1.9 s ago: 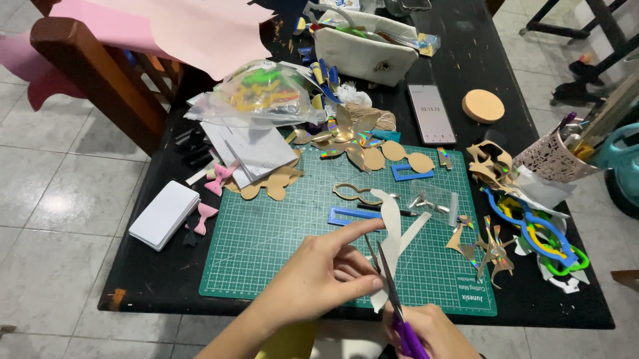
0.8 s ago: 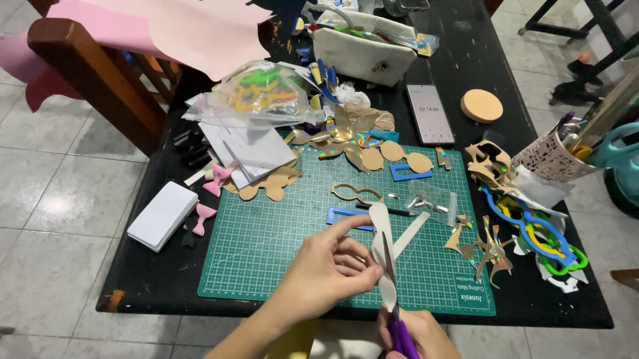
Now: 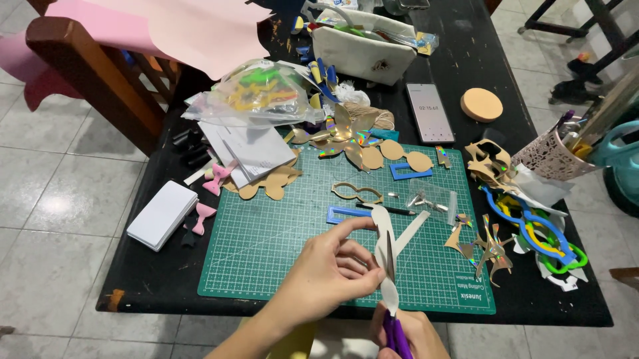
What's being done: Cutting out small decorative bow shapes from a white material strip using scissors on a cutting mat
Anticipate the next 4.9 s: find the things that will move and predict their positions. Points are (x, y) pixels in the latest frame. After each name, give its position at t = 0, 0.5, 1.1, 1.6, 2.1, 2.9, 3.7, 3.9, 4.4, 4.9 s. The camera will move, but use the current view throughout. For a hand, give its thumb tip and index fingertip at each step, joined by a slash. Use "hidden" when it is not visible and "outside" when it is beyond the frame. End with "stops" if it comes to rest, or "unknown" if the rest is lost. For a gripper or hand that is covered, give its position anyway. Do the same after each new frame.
white bow-shaped material strip: (384, 254) (387, 255) (387, 263) (388, 236) (386, 251) (387, 254) (387, 247) (387, 248) stops
left hand: (384, 276)/(380, 229) (386, 261)/(381, 269) (385, 263)/(380, 271) (384, 262)/(388, 226) (383, 260)/(379, 261) (387, 262)/(385, 262) (390, 264)/(382, 221) (389, 267)/(379, 218) (388, 267)/(383, 220) (387, 270)/(377, 219)
right hand: (384, 347)/(390, 345) (388, 349)/(387, 343) (386, 348)/(389, 344) (382, 349)/(389, 342) (386, 346)/(386, 340) (396, 347)/(384, 338) stops

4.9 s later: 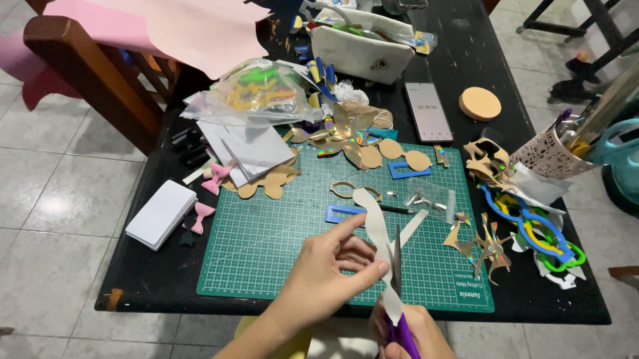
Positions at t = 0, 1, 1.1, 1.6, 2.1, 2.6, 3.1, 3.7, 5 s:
white bow-shaped material strip: (381, 249) (378, 244) (379, 245) (379, 247) (383, 251) (385, 254) (386, 256) (383, 255) (382, 270)
left hand: (385, 268)/(374, 217) (379, 267)/(376, 217) (381, 270)/(378, 219) (378, 275)/(378, 220) (374, 276)/(383, 225) (375, 281)/(386, 226) (375, 285)/(387, 228) (375, 283)/(382, 224) (381, 274)/(379, 277)
right hand: (392, 343)/(389, 338) (389, 349)/(392, 345) (391, 346)/(390, 342) (393, 351)/(397, 345) (392, 352)/(396, 344) (391, 351)/(396, 339) (395, 355)/(396, 337) (388, 350)/(393, 339) (373, 343)/(383, 336)

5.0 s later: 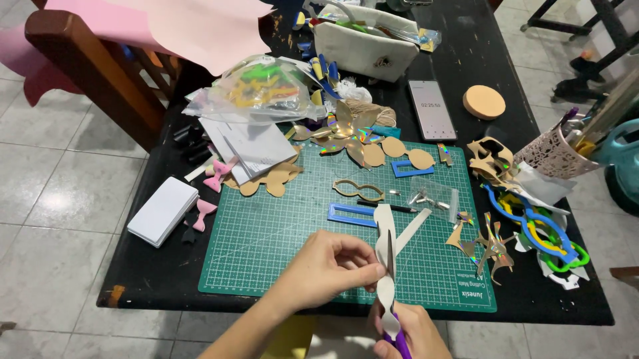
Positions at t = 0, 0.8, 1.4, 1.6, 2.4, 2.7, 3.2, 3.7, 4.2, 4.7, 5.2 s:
left hand: (383, 273)/(382, 276) (383, 253)/(380, 255) (380, 255)/(375, 223) (379, 255)/(374, 253) (380, 259)/(375, 268) (381, 261)/(377, 270) (381, 260)/(378, 268) (382, 266)/(372, 275) (380, 265)/(373, 268) (381, 266)/(375, 219) (379, 268)/(369, 214)
right hand: (375, 342)/(384, 335) (376, 341)/(383, 337) (374, 341)/(377, 337) (372, 340)/(383, 336) (381, 343)/(376, 335) (383, 345)/(377, 334) (382, 344)/(385, 340) (391, 344)/(384, 339) (385, 345)/(387, 342) (387, 341)/(385, 337) (393, 346)/(390, 340)

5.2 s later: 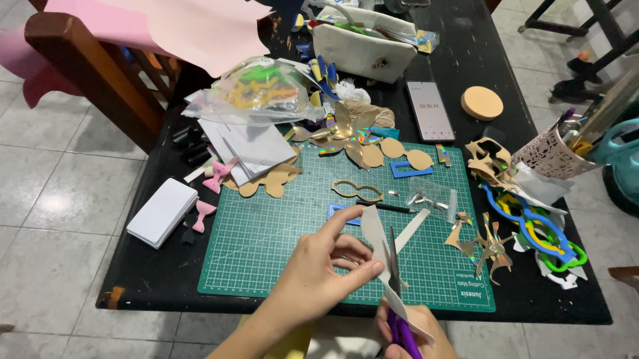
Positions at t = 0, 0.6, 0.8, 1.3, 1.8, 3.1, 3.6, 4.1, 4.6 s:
white bow-shaped material strip: (385, 277) (384, 281) (381, 283) (378, 286) (376, 292) (377, 296) (382, 285) stops
left hand: (380, 268)/(369, 214) (381, 269)/(379, 217) (380, 271)/(378, 218) (377, 272)/(378, 221) (377, 279)/(387, 225) (381, 286)/(383, 228) (380, 268)/(377, 272) (378, 275)/(378, 280) (377, 278)/(372, 285)
right hand: (393, 345)/(391, 340) (392, 345)/(391, 335) (392, 345)/(394, 337) (389, 349)/(394, 339) (394, 347)/(395, 336) (392, 347)/(398, 339) (377, 344)/(388, 337) (383, 345)/(386, 339) (377, 345)/(390, 340)

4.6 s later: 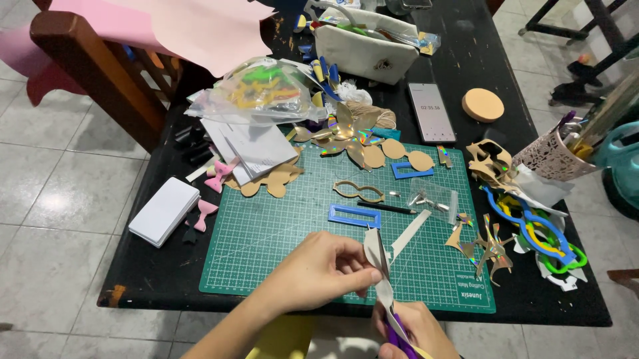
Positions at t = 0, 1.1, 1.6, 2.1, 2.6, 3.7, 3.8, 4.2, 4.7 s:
white bow-shaped material strip: (383, 288) (390, 286) (395, 289) (394, 291) (394, 294) (390, 300) (389, 300) (388, 304) (387, 308)
left hand: (379, 277)/(375, 284) (380, 259)/(375, 266) (383, 262)/(374, 271) (383, 262)/(374, 268) (385, 262)/(383, 269) (384, 264)/(380, 273) (384, 265)/(380, 273) (384, 262)/(381, 273) (383, 269)/(377, 279)
right hand: (380, 344)/(392, 339) (379, 342)/(383, 337) (375, 340)/(372, 330) (374, 339)/(379, 338) (382, 340)/(377, 333) (386, 341)/(385, 335) (385, 343)/(386, 334) (385, 343)/(388, 335) (386, 343)/(385, 331)

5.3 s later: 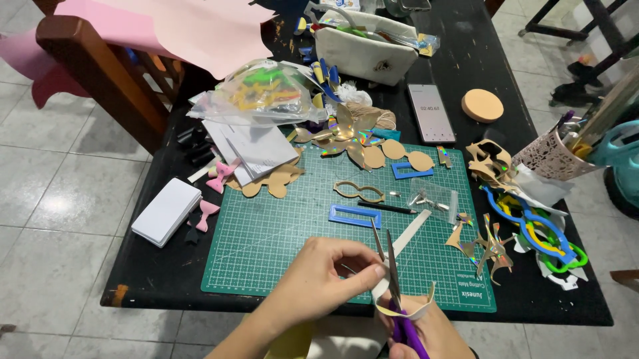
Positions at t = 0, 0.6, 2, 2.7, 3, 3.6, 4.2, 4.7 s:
purple-handled scissors: (398, 308) (400, 311) (390, 280) (379, 226) (387, 194) (404, 304) (389, 297) (389, 296)
white bow-shaped material strip: (387, 311) (387, 311) (350, 260) (334, 269) (332, 233) (318, 257) (329, 269) (330, 269)
left hand: (382, 270)/(385, 275) (380, 273)/(382, 281) (336, 231)/(338, 238) (340, 239)/(332, 244) (324, 259)/(318, 240) (322, 271)/(332, 248) (337, 281)/(349, 260) (338, 280)/(350, 260)
right hand: (392, 340)/(397, 335) (388, 340)/(399, 336) (367, 307)/(377, 310) (340, 243)/(365, 247) (344, 212)/(371, 216) (401, 339)/(420, 328) (387, 340)/(410, 318) (385, 336)/(411, 315)

